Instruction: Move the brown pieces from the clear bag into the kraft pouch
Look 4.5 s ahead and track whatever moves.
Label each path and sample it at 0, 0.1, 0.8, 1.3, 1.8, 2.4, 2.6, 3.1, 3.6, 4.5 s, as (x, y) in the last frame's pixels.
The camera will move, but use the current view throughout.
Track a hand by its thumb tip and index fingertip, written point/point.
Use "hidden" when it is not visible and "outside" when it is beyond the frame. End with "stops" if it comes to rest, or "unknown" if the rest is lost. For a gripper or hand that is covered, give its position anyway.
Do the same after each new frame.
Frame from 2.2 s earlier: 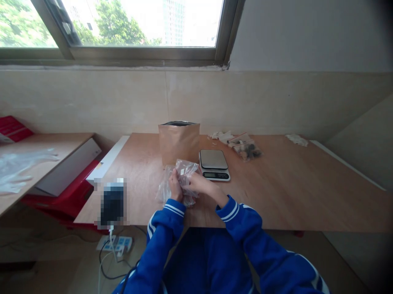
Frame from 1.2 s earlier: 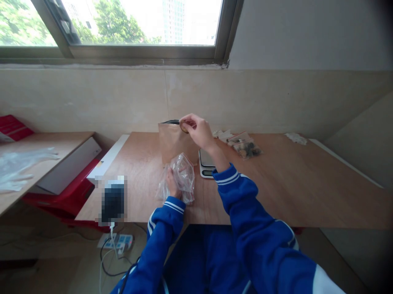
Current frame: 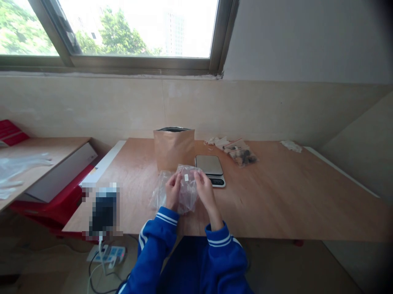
clear zip bag with white label: (187, 189) (190, 191) (198, 201) (182, 197) (173, 191) stops
clear zip bag of dark brown pieces: (245, 155) (245, 155) (245, 155) (245, 155) (245, 155) (245, 155) (245, 155) (245, 160) (232, 204) (206, 199)
left hand: (180, 175)/(183, 174) (185, 176)/(186, 174) (199, 189)/(197, 191) (175, 175)/(173, 182) (168, 184)/(164, 182) (179, 190)/(173, 180) (182, 194)/(175, 183) (179, 192)/(175, 185) (207, 202)/(201, 181) (199, 192)/(201, 193)
right hand: (196, 172)/(192, 171) (201, 173)/(196, 173) (206, 185)/(210, 179) (190, 190)/(186, 189) (206, 180)/(210, 175) (231, 164)/(239, 155) (235, 164)/(237, 158) (239, 170)/(239, 168) (239, 192)/(240, 191) (202, 197)/(198, 194)

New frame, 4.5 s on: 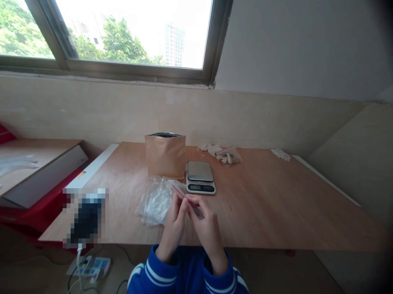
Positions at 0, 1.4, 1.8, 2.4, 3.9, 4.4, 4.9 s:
clear zip bag of dark brown pieces: (190, 206) (181, 190) (172, 189) (171, 187) (163, 184) stops
handful of brown slices: hidden hidden hidden hidden (176, 127) (168, 134) (169, 131)
left hand: (185, 199)/(188, 200) (170, 180)/(176, 180) (163, 180)/(174, 178) (170, 182)/(174, 185) (156, 182)/(164, 176) stops
right hand: (188, 204)/(185, 200) (212, 192)/(212, 190) (185, 183)/(177, 181) (168, 181)/(166, 172) (171, 127)/(174, 123) (165, 136)/(165, 133) (166, 133)/(167, 132)

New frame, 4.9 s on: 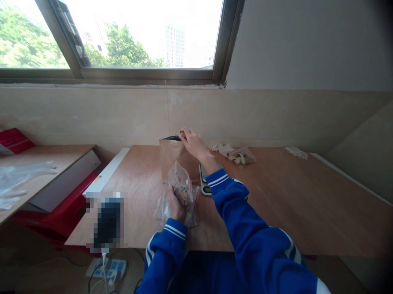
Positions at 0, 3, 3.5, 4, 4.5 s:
clear zip bag of dark brown pieces: (180, 188) hidden (188, 188) (191, 189) (201, 204)
handful of dark brown pieces: (182, 194) (192, 184) (183, 130) hidden hidden
right hand: (180, 136)/(180, 135) (184, 186)/(182, 184) (179, 132)/(177, 129) (175, 141)/(172, 140) (209, 184)/(215, 182)

